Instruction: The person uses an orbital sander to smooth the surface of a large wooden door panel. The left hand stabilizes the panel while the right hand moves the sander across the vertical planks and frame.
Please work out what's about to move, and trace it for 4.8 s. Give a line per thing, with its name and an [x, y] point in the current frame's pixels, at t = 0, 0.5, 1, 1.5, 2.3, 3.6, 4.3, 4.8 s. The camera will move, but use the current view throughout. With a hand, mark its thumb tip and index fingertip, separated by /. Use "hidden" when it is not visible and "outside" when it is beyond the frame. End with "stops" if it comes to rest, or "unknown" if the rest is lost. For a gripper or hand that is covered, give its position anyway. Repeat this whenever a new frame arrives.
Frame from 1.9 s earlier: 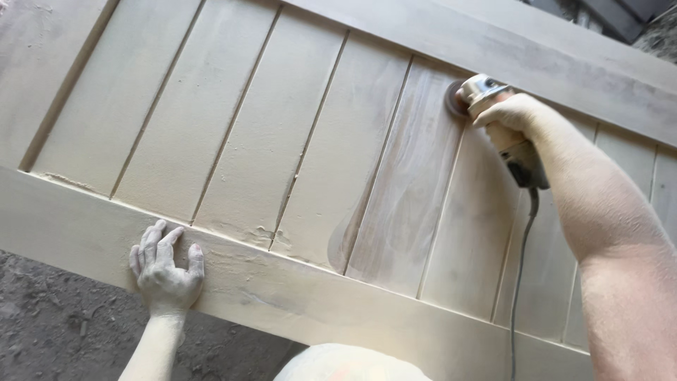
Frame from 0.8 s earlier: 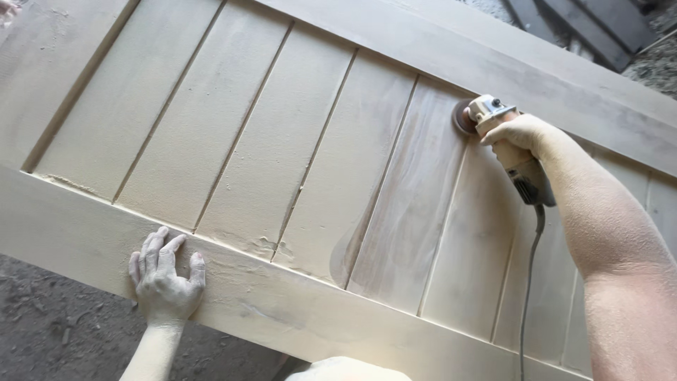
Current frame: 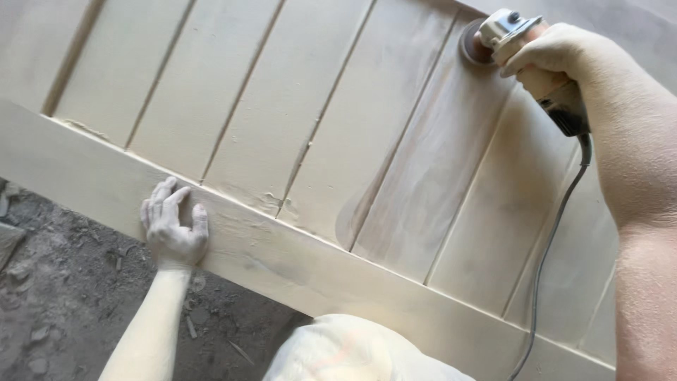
corded handheld disc sander: [531, 67] [567, 78] [484, 110] [413, 262] [480, 119] [464, 194] [502, 88] [475, 207]
left hand: [197, 206]/[185, 191] [202, 208]/[191, 194] [196, 207]/[184, 191] [314, 310]/[332, 268] [453, 144]/[488, 83] [285, 216]/[296, 182] [282, 223]/[292, 195] [278, 221]/[288, 192]
right hand: [501, 78]/[518, 61] [537, 92]/[554, 74] [462, 121]/[477, 108] [389, 270]/[402, 252] [468, 122]/[469, 119] [439, 203]/[450, 190] [478, 87]/[497, 87] [450, 215]/[457, 201]

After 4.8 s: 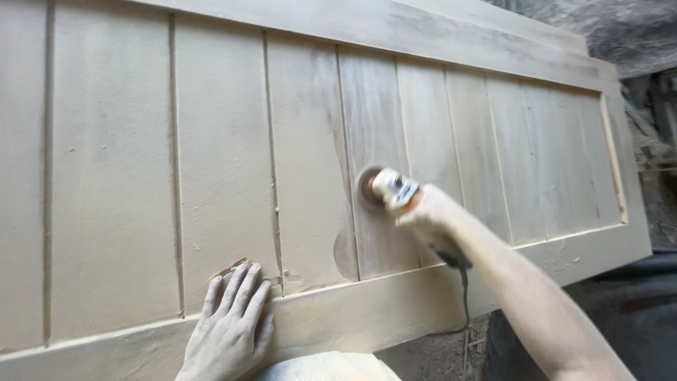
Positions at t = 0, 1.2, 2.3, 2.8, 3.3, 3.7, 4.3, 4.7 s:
corded handheld disc sander: [415, 210] [421, 90] [423, 150] [402, 220] [430, 254] [434, 144] [447, 127] [446, 121]
left hand: [269, 315]/[261, 277] [268, 303]/[261, 267] [269, 314]/[262, 276] [257, 314]/[252, 276] [257, 317]/[250, 280] [259, 314]/[249, 277] [254, 300]/[242, 266] [253, 298]/[243, 265]
right hand: [399, 223]/[397, 208] [391, 99]/[396, 85] [406, 159]/[416, 150] [386, 233]/[388, 214] [418, 265]/[413, 243] [421, 151]/[426, 138] [436, 134]/[435, 115] [432, 126]/[433, 111]

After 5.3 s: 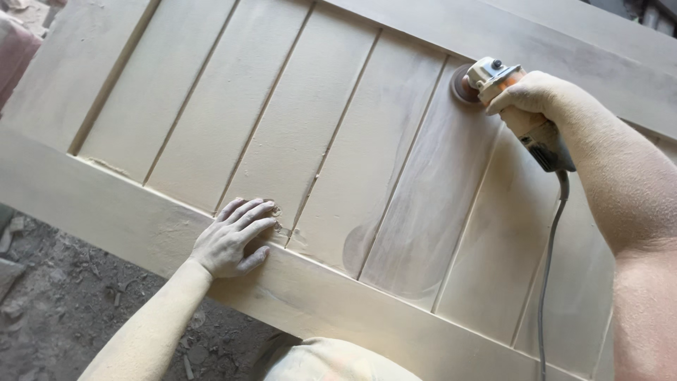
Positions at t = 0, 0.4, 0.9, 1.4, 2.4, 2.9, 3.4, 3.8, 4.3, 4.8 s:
corded handheld disc sander: [514, 108] [476, 213] [513, 140] [521, 191] [517, 179] [426, 273] [428, 189] [427, 292] [379, 267] [408, 163]
left hand: [270, 248]/[275, 215] [266, 250]/[270, 218] [270, 250]/[274, 218] [268, 250]/[271, 217] [270, 243]/[274, 213] [268, 239]/[266, 214] [247, 241]/[243, 233] [157, 216]/[148, 198] [165, 212]/[155, 200] [184, 211]/[175, 203]
right hand: [489, 116]/[503, 104] [465, 231]/[457, 213] [490, 146]/[500, 134] [496, 202]/[500, 188] [488, 181]/[495, 164] [409, 291]/[415, 265] [404, 192]/[412, 181] [399, 296]/[416, 277] [355, 275]/[372, 254] [385, 171]/[407, 160]

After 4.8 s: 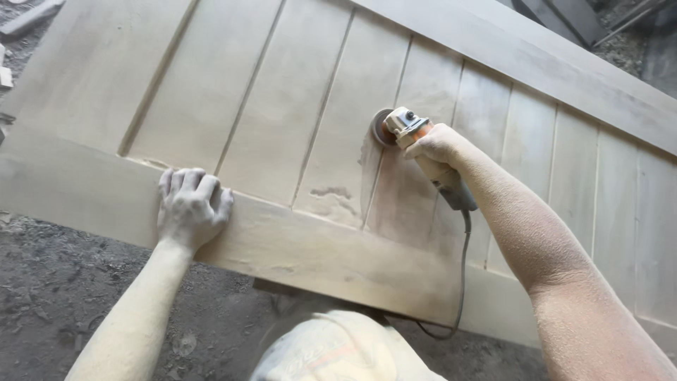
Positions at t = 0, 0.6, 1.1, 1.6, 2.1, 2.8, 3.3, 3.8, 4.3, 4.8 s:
corded handheld disc sander: [425, 152] [457, 93] [477, 127] [436, 233] [454, 155] [470, 176] [421, 234] [425, 214] [421, 238] [473, 257]
left hand: [227, 192]/[214, 185] [239, 189]/[228, 180] [222, 191]/[210, 181] [210, 195]/[200, 186] [224, 192]/[212, 183] [235, 191]/[224, 184] [226, 193]/[214, 187] [225, 199]/[213, 190] [224, 196]/[213, 188] [223, 191]/[212, 184]
right hand: [409, 158]/[421, 150] [442, 94]/[450, 87] [458, 121]/[461, 113] [417, 237]/[417, 225] [437, 155]/[446, 147] [450, 180]/[455, 169] [408, 248]/[413, 231] [401, 215]/[405, 208] [404, 254]/[407, 234] [453, 266]/[458, 249]

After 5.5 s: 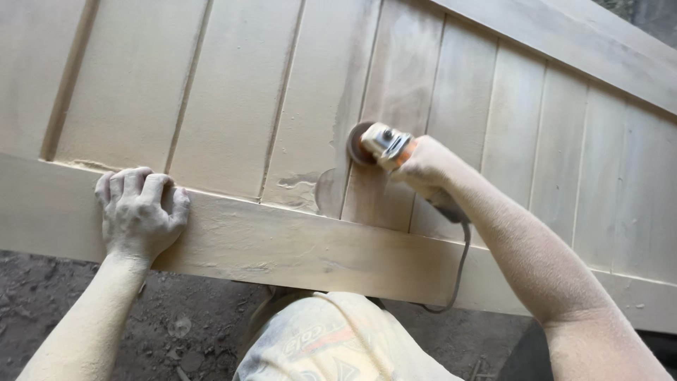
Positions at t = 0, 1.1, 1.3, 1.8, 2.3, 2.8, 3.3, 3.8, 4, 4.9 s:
corded handheld disc sander: [408, 165] [388, 218] [402, 173] [435, 71] [462, 54] [438, 202] [468, 151] [479, 87] [467, 160] [477, 109]
left hand: [180, 193]/[164, 189] [174, 200]/[160, 190] [182, 198]/[168, 191] [204, 185]/[188, 175] [201, 190]/[186, 183] [182, 195]/[170, 188] [190, 198]/[176, 189] [193, 197]/[179, 188] [189, 197]/[174, 188] [197, 194]/[182, 184]
right hand: [395, 180]/[402, 166] [380, 234]/[385, 214] [388, 187]/[398, 174] [418, 74]/[432, 65] [440, 50]/[448, 38] [421, 211]/[421, 196] [450, 153]/[463, 148] [458, 83]/[464, 73] [446, 164]/[450, 154] [458, 111]/[468, 103]

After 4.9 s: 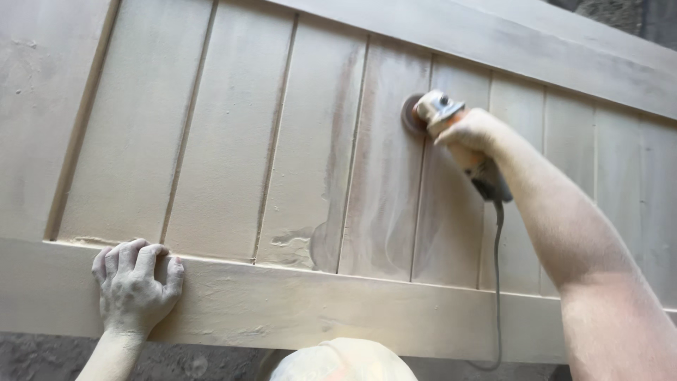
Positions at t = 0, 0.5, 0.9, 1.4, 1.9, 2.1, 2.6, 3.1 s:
corded handheld disc sander: [457, 141] [453, 148] [420, 256] [441, 144] [436, 199] [422, 260] [442, 181] [507, 231]
left hand: [177, 263]/[161, 254] [173, 263]/[158, 256] [175, 266]/[159, 256] [186, 267]/[172, 257] [181, 266]/[168, 257] [181, 265]/[168, 257] [192, 268]/[177, 258] [187, 289]/[178, 271]
right hand: [438, 144]/[448, 133] [433, 154]/[442, 138] [408, 273]/[406, 252] [421, 149]/[432, 140] [415, 208]/[422, 193] [406, 274]/[405, 252] [425, 187]/[439, 177] [499, 223]/[499, 204]

